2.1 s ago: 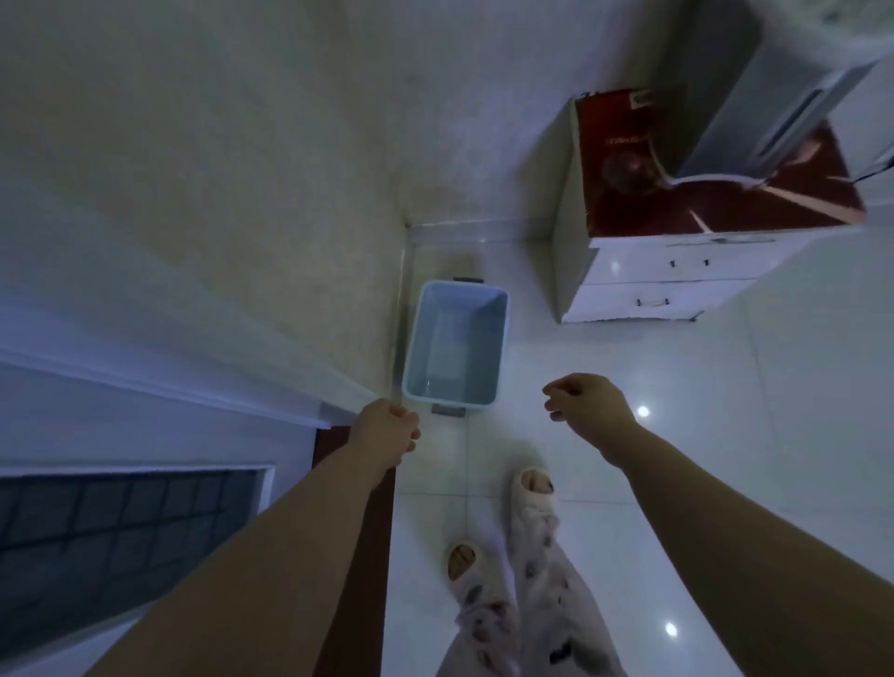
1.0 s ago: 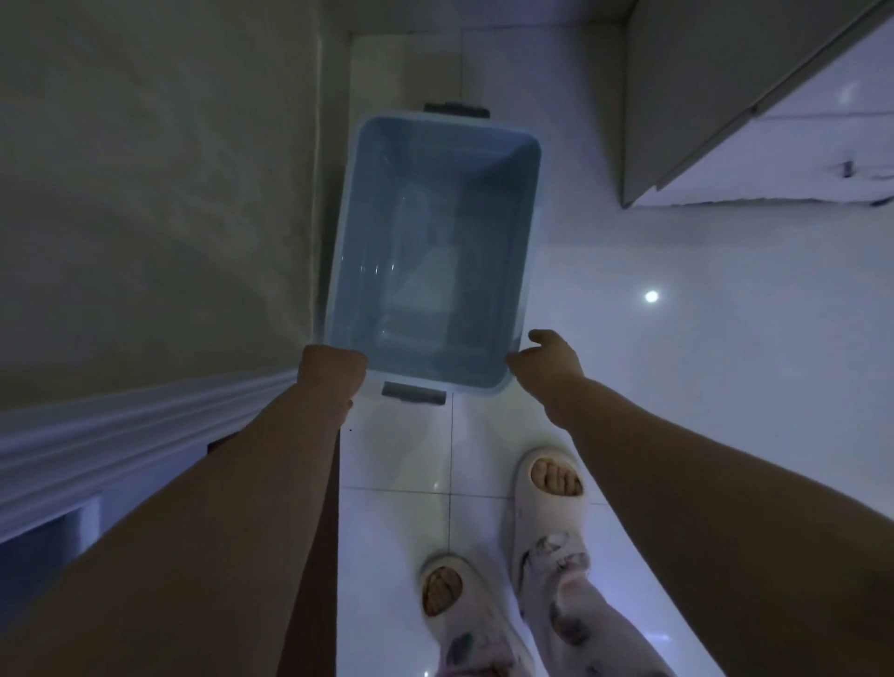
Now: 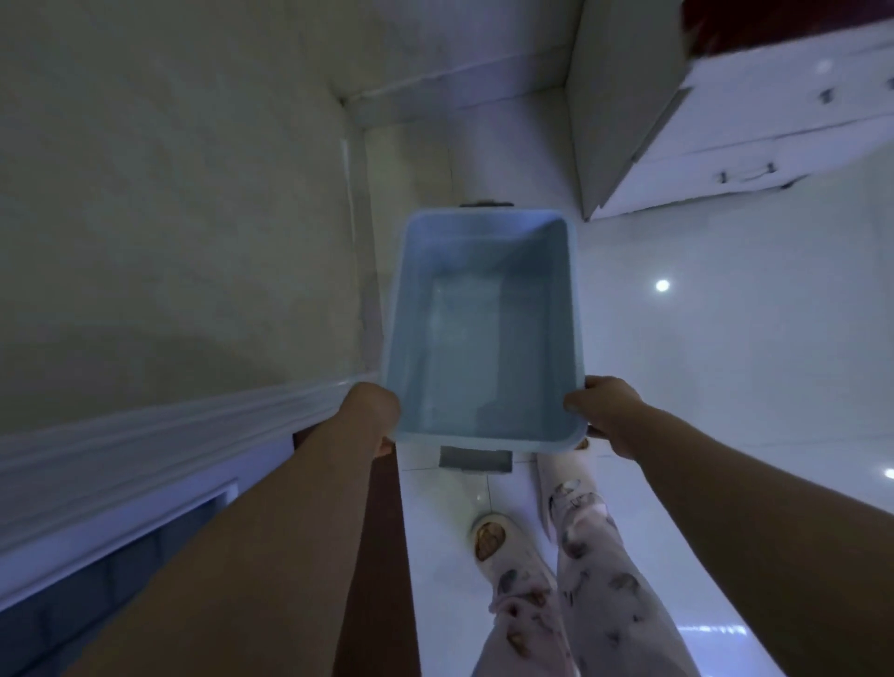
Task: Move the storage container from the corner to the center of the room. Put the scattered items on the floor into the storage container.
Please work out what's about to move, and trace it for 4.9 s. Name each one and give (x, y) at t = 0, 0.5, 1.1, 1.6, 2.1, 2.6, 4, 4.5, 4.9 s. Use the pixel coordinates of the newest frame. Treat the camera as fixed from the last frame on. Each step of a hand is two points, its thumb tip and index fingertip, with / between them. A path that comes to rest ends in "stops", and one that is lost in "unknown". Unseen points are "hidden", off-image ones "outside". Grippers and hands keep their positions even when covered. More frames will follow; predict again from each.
blue plastic storage container: (485, 329) (671, 488) hidden hidden hidden outside outside outside outside
left hand: (390, 404)/(394, 407) (441, 523)/(445, 530) outside outside unknown
right hand: (572, 408)/(563, 399) (782, 623)/(743, 563) outside unknown

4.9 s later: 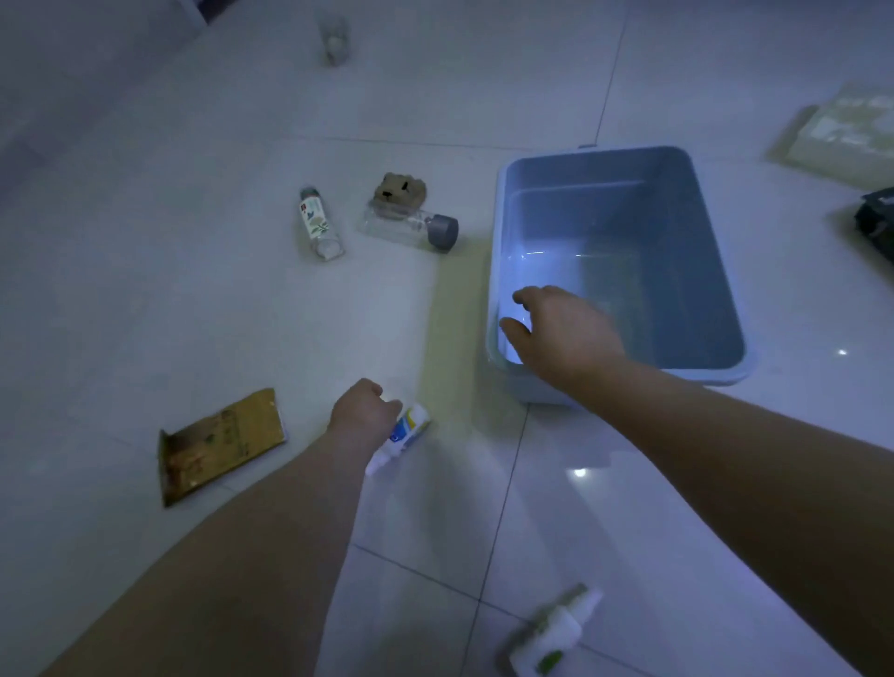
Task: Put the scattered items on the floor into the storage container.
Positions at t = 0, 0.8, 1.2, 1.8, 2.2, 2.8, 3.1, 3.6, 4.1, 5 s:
small white bottle with blue and yellow label: (400, 434) (411, 426) (422, 345) (539, 261) (532, 335) (435, 334) stops
white spray bottle with green label: (555, 635) (555, 635) (555, 635) (555, 635) (555, 635) (555, 635) (555, 635) (551, 653) (505, 494) (563, 310)
left hand: (394, 400)/(377, 393) (408, 423)/(380, 419) (422, 357)/(401, 354) (533, 263)/(515, 246) (532, 315)/(542, 310) (406, 326)/(410, 333) (412, 380)/(404, 392) (420, 394)/(415, 401) (406, 384)/(418, 395) (481, 311)/(477, 317)
right hand: (510, 315)/(519, 304) (493, 350)/(520, 365) (506, 355)/(527, 366) (540, 355)/(549, 356) (571, 351)/(585, 359) (541, 356)/(531, 329) (542, 561)/(529, 539) (580, 633)/(547, 603) (520, 497)/(502, 465) (577, 313)/(582, 288)

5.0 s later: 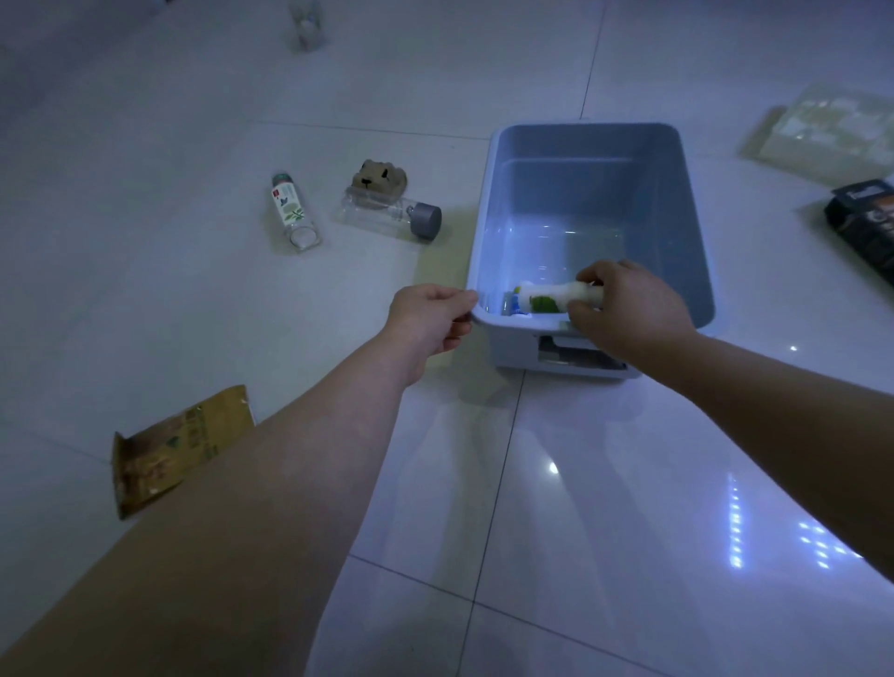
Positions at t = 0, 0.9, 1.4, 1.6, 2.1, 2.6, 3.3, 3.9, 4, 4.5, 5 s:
blue plastic storage container: (591, 235) (544, 254) (448, 262) (430, 260) (426, 262) (426, 262) (447, 254) (456, 259) (457, 258) (460, 259) (452, 261)
white spray bottle with green label: (556, 297) (495, 303) stops
flat brown snack packet: (180, 445) (180, 445) (174, 442) (176, 443) (268, 420) (314, 424) (291, 241) (461, 241) (474, 272) (468, 324) (468, 324)
left hand: (476, 295)/(472, 301) (327, 387)/(333, 388) (222, 452)/(210, 447) (241, 461)/(239, 449) (218, 450)/(214, 458) (285, 464)/(263, 470) (257, 307)/(268, 326) (387, 275)/(378, 276) (390, 295)/(384, 285) (420, 277)/(406, 280) (287, 394)/(287, 408)
right hand: (575, 297)/(578, 272) (462, 337)/(457, 335) (375, 358)/(371, 351) (365, 363)/(360, 354) (370, 367)/(367, 361) (372, 367)/(370, 350) (422, 355)/(419, 348) (491, 363)/(467, 357) (489, 362)/(469, 355) (495, 363)/(476, 359) (434, 379)/(408, 367)

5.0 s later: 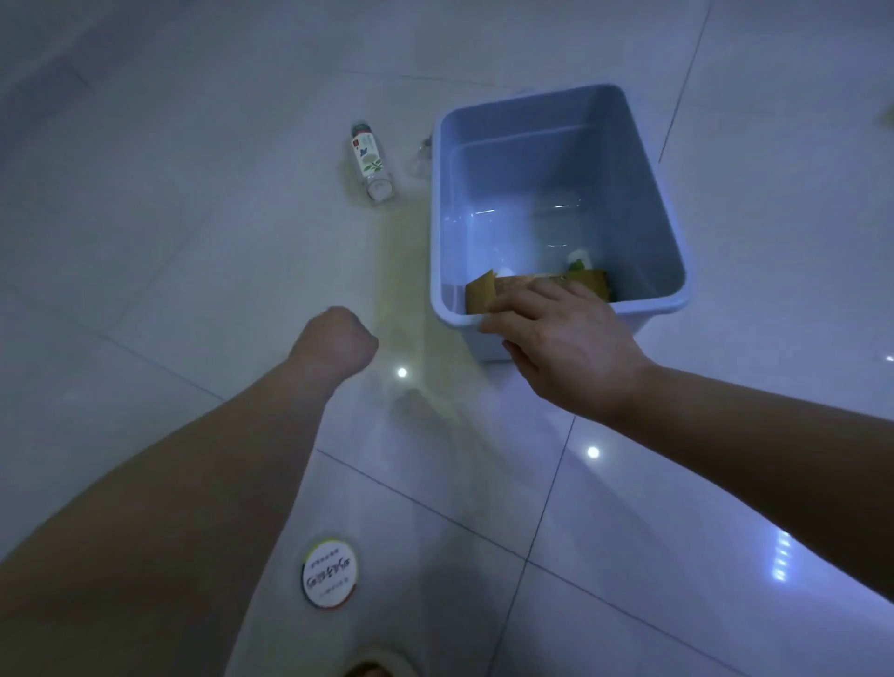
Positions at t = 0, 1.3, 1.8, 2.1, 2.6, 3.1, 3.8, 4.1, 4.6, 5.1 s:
blue plastic storage container: (552, 215) (546, 218) (555, 213) (556, 214) (580, 212) (761, 174) (826, 108) (796, 67) outside outside
small round tub with white lid: (330, 572) (346, 367) (445, 209) (489, 250) (613, 204) stops
left hand: (363, 341)/(361, 355) (382, 376)/(323, 344) (480, 227)/(422, 152) (524, 269)/(486, 196) (528, 253)/(488, 211) (673, 211)/(635, 172) (707, 165)/(668, 135) (687, 117)/(660, 92) (617, 15)/(594, 26) outside
right hand: (516, 339)/(490, 324) (484, 355)/(453, 350) (544, 327)/(535, 308) (548, 328)/(543, 306) (572, 318)/(572, 311) (736, 284)/(729, 280) (768, 232)/(785, 221) (730, 158)/(731, 158) (636, 52)/(633, 58) (584, 13)/(589, 29)

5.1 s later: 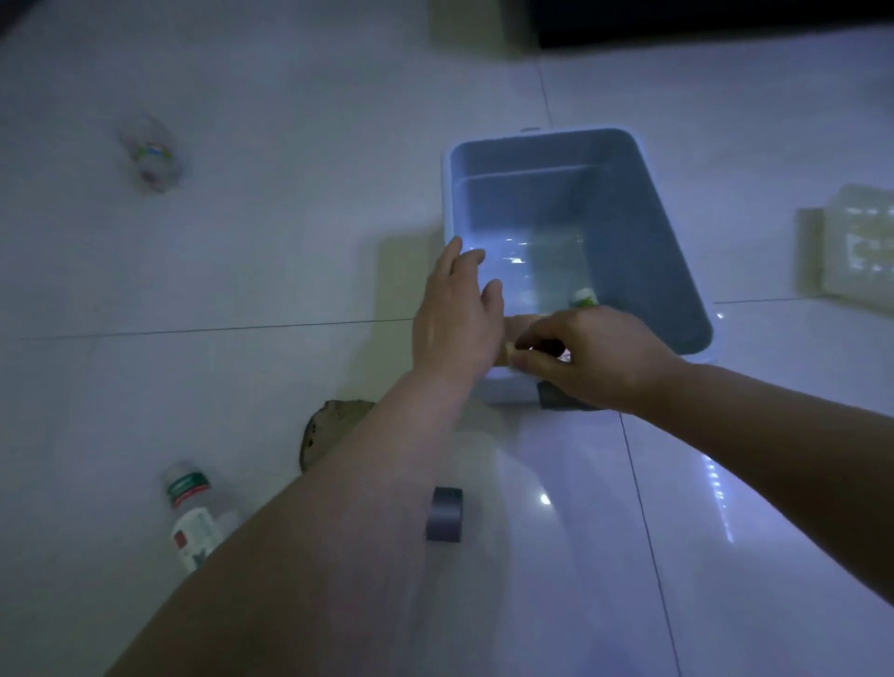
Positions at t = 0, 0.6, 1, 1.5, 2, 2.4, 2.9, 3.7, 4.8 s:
blue plastic storage container: (576, 258) (575, 255) (568, 259) (564, 258) (567, 254) (569, 257) (559, 255) (549, 252) (542, 251)
brown molded cardboard cup holder: (334, 429) (342, 437) (355, 438) (356, 322) (462, 209) (516, 255) stops
clear bottle with gray cap: (433, 514) (433, 514) (433, 514) (433, 514) (433, 514) (433, 514) (433, 514) (403, 524) (419, 218)
left hand: (485, 273)/(475, 243) (371, 438)/(296, 424) (361, 437)/(320, 420) (362, 324)/(296, 314) (469, 221)/(399, 197) (494, 235)/(457, 207) (371, 357)/(375, 352) (362, 536)/(371, 479) (414, 216)/(408, 246)
right hand: (510, 348)/(515, 348) (536, 370)/(528, 360) (538, 371)/(518, 364) (531, 377)/(517, 367) (530, 371)/(516, 366) (533, 375)/(519, 370) (529, 372)/(511, 367) (509, 363)/(494, 358) (505, 365)/(486, 337)

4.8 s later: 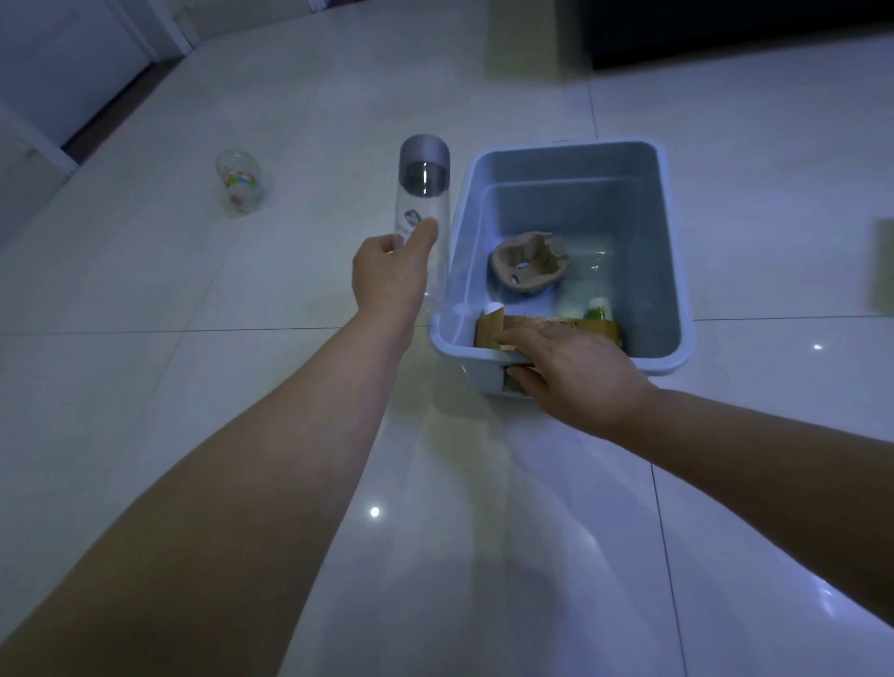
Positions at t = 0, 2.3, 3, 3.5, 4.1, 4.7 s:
blue plastic storage container: (564, 260) (584, 259) stops
clear bottle with gray cap: (422, 221) (583, 291) stops
clear tea bottle with white and green label: hidden (302, 475) (380, 263) (547, 279) stops
left hand: (433, 224)/(428, 251) (316, 459)/(257, 455) (371, 249)/(336, 251) (475, 238)/(429, 238) (521, 281)/(491, 254) (693, 249)/(678, 204)
right hand: (513, 363)/(499, 337) (451, 416)/(434, 352) (488, 404)/(464, 348) (537, 376)/(522, 348) (602, 358)/(598, 345) (812, 313)/(794, 277)

